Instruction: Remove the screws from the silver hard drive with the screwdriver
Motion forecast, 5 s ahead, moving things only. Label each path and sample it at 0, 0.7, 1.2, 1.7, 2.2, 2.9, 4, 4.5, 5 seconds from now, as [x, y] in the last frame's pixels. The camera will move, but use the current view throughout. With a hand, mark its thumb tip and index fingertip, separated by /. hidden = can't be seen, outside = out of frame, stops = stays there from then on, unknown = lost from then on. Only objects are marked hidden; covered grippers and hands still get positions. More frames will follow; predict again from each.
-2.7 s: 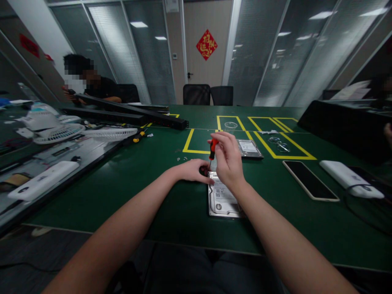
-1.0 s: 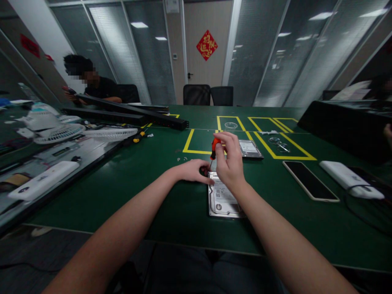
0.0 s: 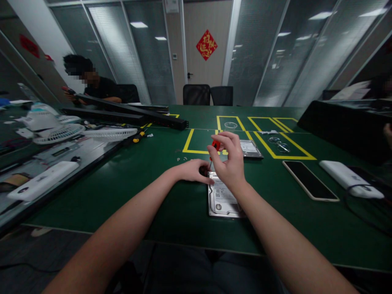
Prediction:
right hand: [211, 147]/[211, 138] [219, 145]/[212, 136] [216, 145]/[214, 137] [213, 146]/[214, 139] [221, 146]/[210, 135] [219, 144]/[213, 136] [214, 146]/[214, 138] stops

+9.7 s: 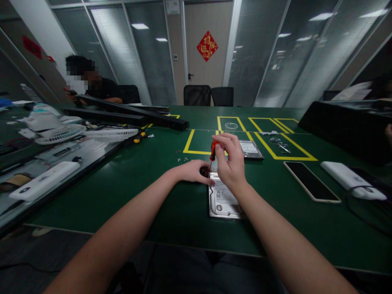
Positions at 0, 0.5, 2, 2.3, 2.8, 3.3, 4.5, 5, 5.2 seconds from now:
right hand: [219, 146]/[211, 139] [221, 146]/[211, 139] [215, 146]/[215, 139] [215, 146]/[215, 139] [212, 148]/[211, 141] [219, 147]/[211, 137] [215, 147]/[215, 140] [213, 148]/[216, 142] [211, 148]/[214, 143]

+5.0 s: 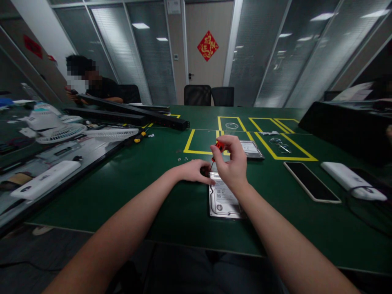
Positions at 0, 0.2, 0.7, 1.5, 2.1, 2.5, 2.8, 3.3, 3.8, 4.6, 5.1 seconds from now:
right hand: [214, 147]/[217, 142] [212, 148]/[214, 143] [221, 146]/[211, 137] [217, 145]/[218, 138] [218, 146]/[211, 139] stops

